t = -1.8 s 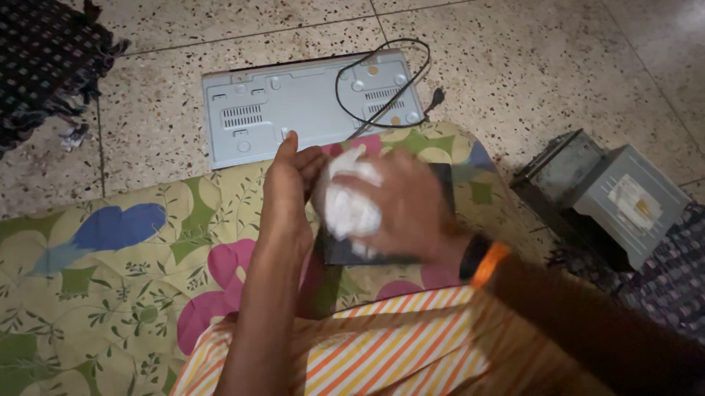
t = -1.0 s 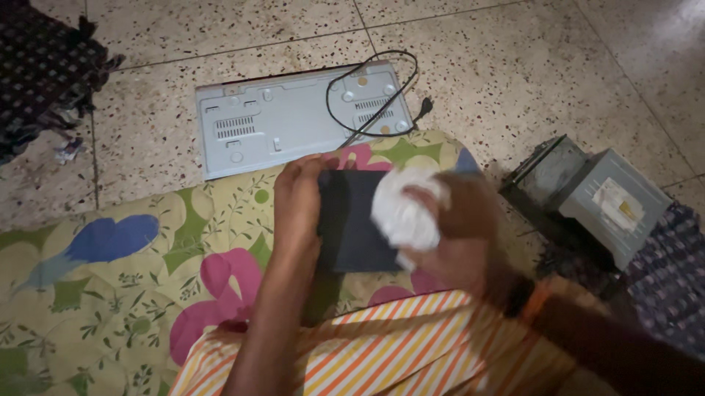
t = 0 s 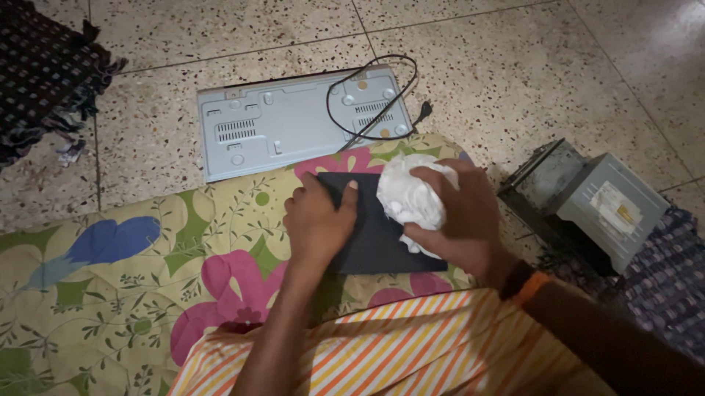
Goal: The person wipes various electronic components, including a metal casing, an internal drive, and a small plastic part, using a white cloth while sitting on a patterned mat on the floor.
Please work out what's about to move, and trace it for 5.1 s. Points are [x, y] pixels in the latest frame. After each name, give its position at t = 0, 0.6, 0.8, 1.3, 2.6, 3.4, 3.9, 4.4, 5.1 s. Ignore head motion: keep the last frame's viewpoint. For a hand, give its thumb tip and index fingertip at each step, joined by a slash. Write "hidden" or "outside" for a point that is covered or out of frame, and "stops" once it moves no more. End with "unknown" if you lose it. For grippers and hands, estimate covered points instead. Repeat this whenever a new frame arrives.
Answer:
white cloth: [414, 198] [429, 212] [453, 194] [478, 146] [440, 166] [422, 171] [452, 162] [362, 180] [487, 228]
black rectangular electronic box: [381, 222] [383, 230] [392, 226] [409, 210] [399, 201] [390, 201] [394, 195] [373, 225] [401, 202]
left hand: [355, 188]/[317, 183] [366, 192]/[338, 194] [374, 183]/[343, 183] [376, 242]/[374, 189] [388, 232]/[356, 157] [384, 221]/[360, 158] [380, 222]/[361, 158] [376, 220]/[353, 161] [402, 231]/[407, 167]
right hand: [411, 225]/[418, 173] [431, 234]/[440, 185] [447, 204]/[474, 156] [454, 171]/[491, 115] [424, 200]/[428, 153] [405, 211]/[410, 165] [430, 199]/[437, 176] [371, 214]/[356, 186] [490, 193]/[482, 186]

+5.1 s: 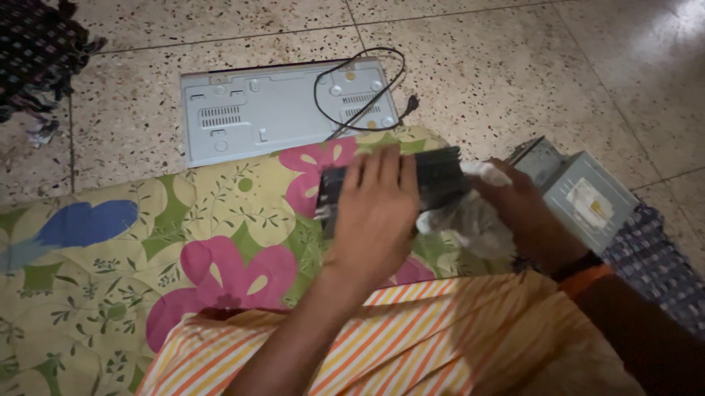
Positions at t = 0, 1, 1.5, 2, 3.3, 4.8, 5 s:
white cloth: [474, 217] [503, 170] [538, 134] [515, 131] [491, 163] [373, 192] [354, 220]
black rectangular electronic box: [391, 187] [376, 190] [364, 160] [420, 190] [366, 206] [371, 229] [364, 224]
left hand: [391, 216]/[398, 152] [373, 216]/[340, 159] [366, 201]/[308, 138] [409, 214]/[383, 163] [349, 186]/[310, 153] [346, 163]/[334, 154] [334, 153]/[335, 165]
right hand: [477, 183]/[470, 176] [473, 200]/[490, 145] [503, 175]/[515, 165] [485, 157]/[518, 99] [478, 166]/[505, 127] [366, 226]/[357, 173] [354, 250]/[348, 198]

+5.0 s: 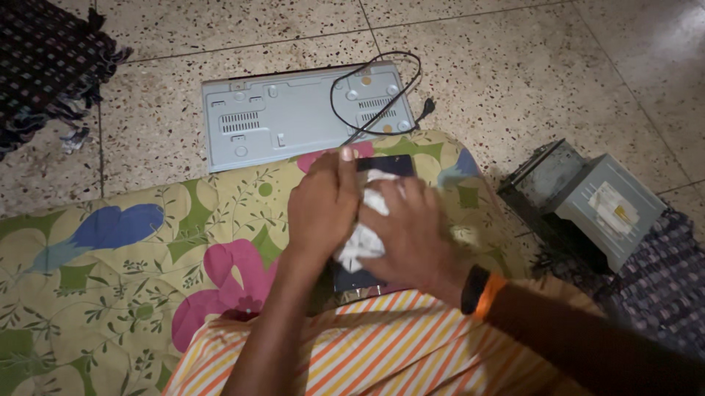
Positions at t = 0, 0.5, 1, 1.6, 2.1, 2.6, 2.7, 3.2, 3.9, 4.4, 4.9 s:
white cloth: [367, 223] [369, 218] [373, 217] [380, 220] [400, 256] [359, 232] [358, 222] [351, 171] [391, 238] [399, 241] [401, 224]
left hand: [347, 156]/[347, 168] [346, 154]/[346, 164] [347, 151]/[343, 159] [304, 139]/[333, 149] [288, 153]/[321, 147] [287, 152]/[322, 148] [286, 150]/[325, 149] [300, 146]/[328, 151] [313, 142]/[327, 151] stops
right hand: [366, 253]/[360, 202] [359, 247]/[358, 190] [362, 245]/[362, 192] [382, 257]/[377, 204] [409, 297]/[397, 239] [367, 268]/[350, 214] [364, 257]/[343, 203] [349, 207]/[344, 152] [403, 274]/[387, 221] [410, 283]/[394, 230] [404, 274]/[392, 219]

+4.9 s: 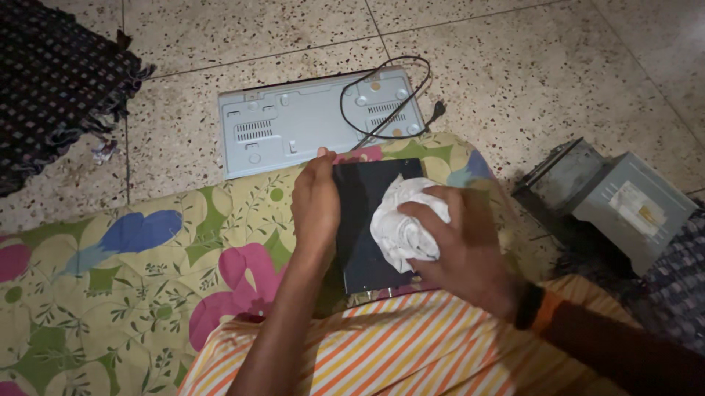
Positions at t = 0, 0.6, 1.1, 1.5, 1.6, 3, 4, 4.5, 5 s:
white cloth: [408, 223] [371, 265] [356, 228] [368, 232] [385, 201] [421, 246] [348, 195] [352, 171] [404, 188]
left hand: [321, 151]/[335, 158] [319, 153]/[338, 161] [316, 155]/[343, 162] [322, 155]/[344, 168] [331, 156]/[345, 167] [327, 150]/[344, 159] [298, 149]/[318, 147] [291, 147]/[319, 148] [331, 149]/[359, 160]
right hand: [413, 273]/[399, 218] [389, 307]/[356, 254] [366, 266]/[341, 215] [378, 266]/[354, 216] [389, 240]/[375, 192] [430, 287]/[413, 233] [350, 241]/[336, 185] [350, 204]/[345, 150] [401, 223]/[399, 170]

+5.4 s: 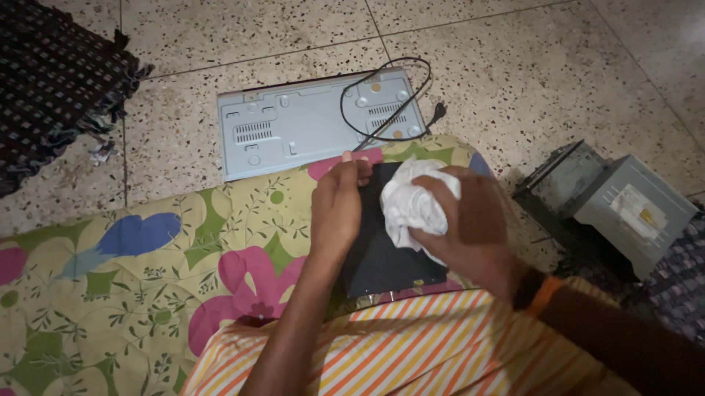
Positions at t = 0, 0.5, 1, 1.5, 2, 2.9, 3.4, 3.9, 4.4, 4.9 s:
white cloth: [416, 206] [408, 200] [398, 195] [392, 212] [386, 217] [365, 246] [396, 268] [491, 212] [494, 211] [497, 210]
black rectangular electronic box: [392, 229] [392, 227] [394, 227] [388, 225] [386, 227] [386, 232] [384, 231] [382, 228] [378, 221] [346, 203]
left hand: [345, 156]/[367, 169] [352, 158]/[369, 168] [349, 155]/[357, 158] [345, 152]/[358, 160] [342, 153]/[362, 168] [313, 152]/[334, 153] [367, 174]/[364, 168] [460, 268]/[401, 197] [429, 264]/[412, 200] [390, 222]/[374, 178]
right hand: [411, 245]/[411, 188] [405, 244]/[397, 190] [395, 235]/[389, 181] [383, 252]/[379, 198] [382, 252]/[375, 198] [374, 285]/[349, 233] [406, 316]/[384, 260] [492, 204]/[499, 184] [498, 197]/[498, 182] [501, 194]/[501, 179]

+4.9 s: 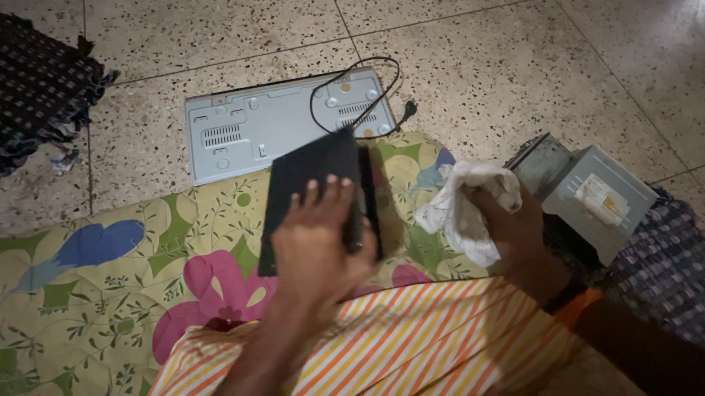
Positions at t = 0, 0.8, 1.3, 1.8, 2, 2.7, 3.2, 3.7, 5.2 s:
white cloth: [469, 208] [521, 174] [425, 200] [425, 195] [433, 194] [364, 216] [408, 196] [378, 206] [381, 211]
black rectangular electronic box: [317, 205] [406, 248] [384, 242] [385, 233] [385, 231] [381, 232] stops
left hand: [361, 223]/[345, 179] [365, 261]/[391, 219] [361, 231]/[381, 200] [308, 170]/[369, 188] [304, 169]/[367, 184] [302, 165]/[359, 173] [312, 165]/[360, 178] [304, 163]/[351, 171] [302, 162]/[348, 182]
right hand: [473, 192]/[473, 177] [524, 155]/[536, 143] [415, 236]/[426, 176] [418, 232]/[421, 176] [408, 242]/[410, 185] [376, 253]/[361, 193] [407, 228]/[401, 175] [372, 252]/[366, 190] [391, 256]/[374, 189]

